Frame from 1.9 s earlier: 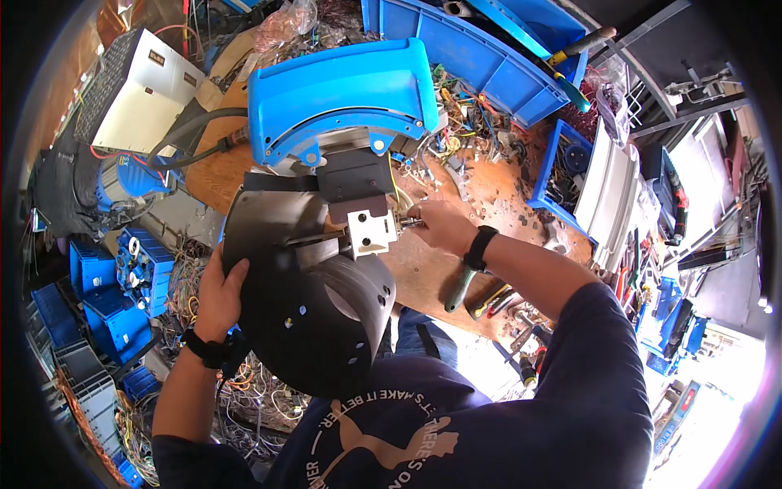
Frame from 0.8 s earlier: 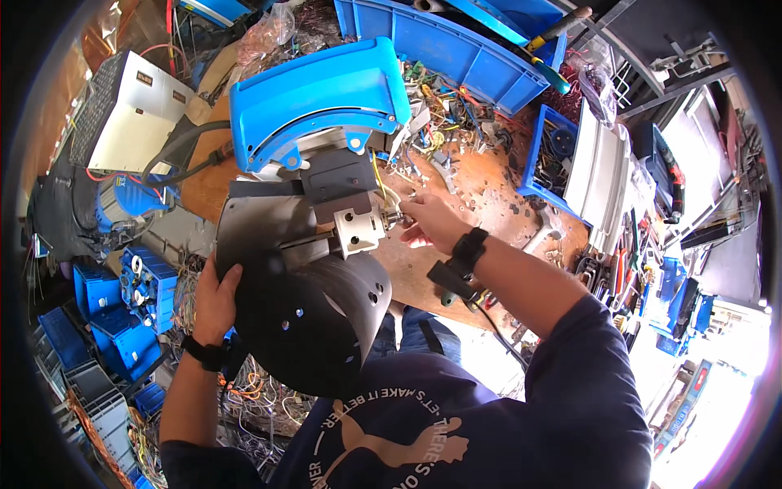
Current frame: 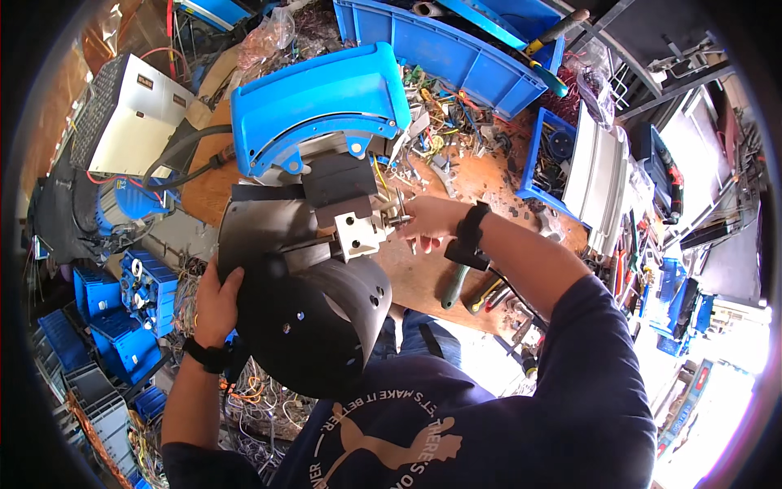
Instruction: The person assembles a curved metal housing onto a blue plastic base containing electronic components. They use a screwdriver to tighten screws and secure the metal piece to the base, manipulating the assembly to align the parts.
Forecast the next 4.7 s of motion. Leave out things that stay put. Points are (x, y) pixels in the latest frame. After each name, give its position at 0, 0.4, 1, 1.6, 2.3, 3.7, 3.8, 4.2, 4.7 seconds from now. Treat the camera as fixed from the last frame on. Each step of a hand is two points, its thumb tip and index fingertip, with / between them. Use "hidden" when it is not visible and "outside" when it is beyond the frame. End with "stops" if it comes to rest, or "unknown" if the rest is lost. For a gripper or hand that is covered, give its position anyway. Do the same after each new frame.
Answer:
right hand: (399, 235)/(411, 233) (411, 223)/(401, 217) (404, 214)/(404, 227) (401, 208)/(399, 217) (402, 199)/(398, 210) (416, 221)/(407, 220) (415, 213)/(408, 216) (410, 202)/(404, 216) (405, 203)/(415, 238)

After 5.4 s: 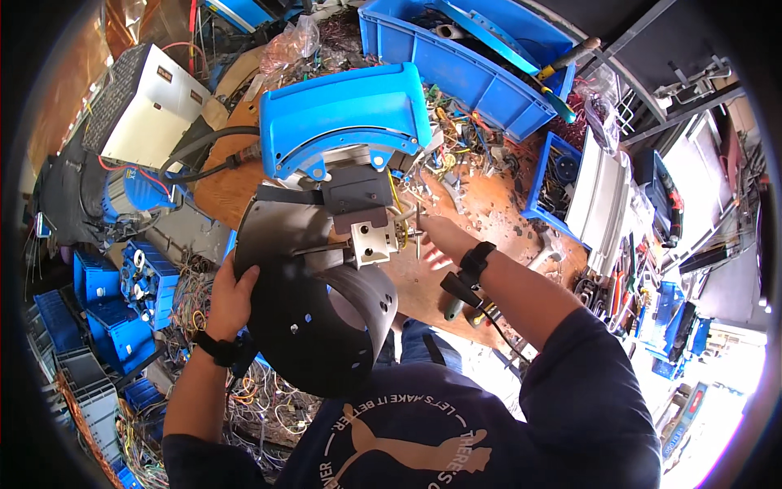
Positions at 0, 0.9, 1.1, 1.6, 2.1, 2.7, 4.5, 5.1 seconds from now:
metal T-handle socket wrench: (418, 231) (409, 231) (408, 230) (407, 227) (428, 225) (460, 198) (451, 220) (451, 220)
left hand: (255, 269)/(251, 246) (251, 267)/(249, 245) (252, 266)/(250, 244) (250, 268)/(247, 245) (249, 269)/(245, 247) (248, 266)/(244, 244) (219, 304)/(212, 283) (228, 322)/(219, 302)
right hand: (416, 218)/(419, 234) (418, 235)/(416, 231) (408, 224)/(415, 227) (405, 226)/(412, 232) (424, 222)/(429, 224) (451, 213)/(454, 208) (387, 235)/(389, 232) (405, 228)/(403, 232)

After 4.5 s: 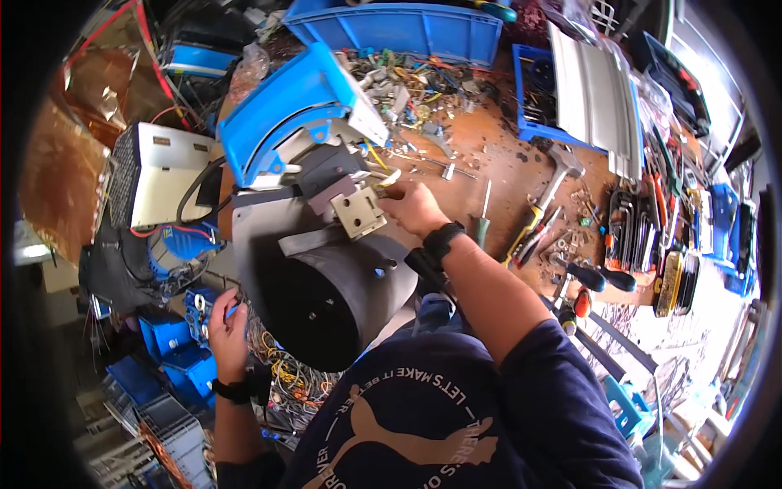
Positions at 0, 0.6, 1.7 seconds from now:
left hand: (242, 308)/(233, 292) (257, 323)/(246, 308) (289, 315)/(291, 324)
right hand: (380, 203)/(386, 200) (393, 191)/(396, 196) (404, 185)/(405, 187)

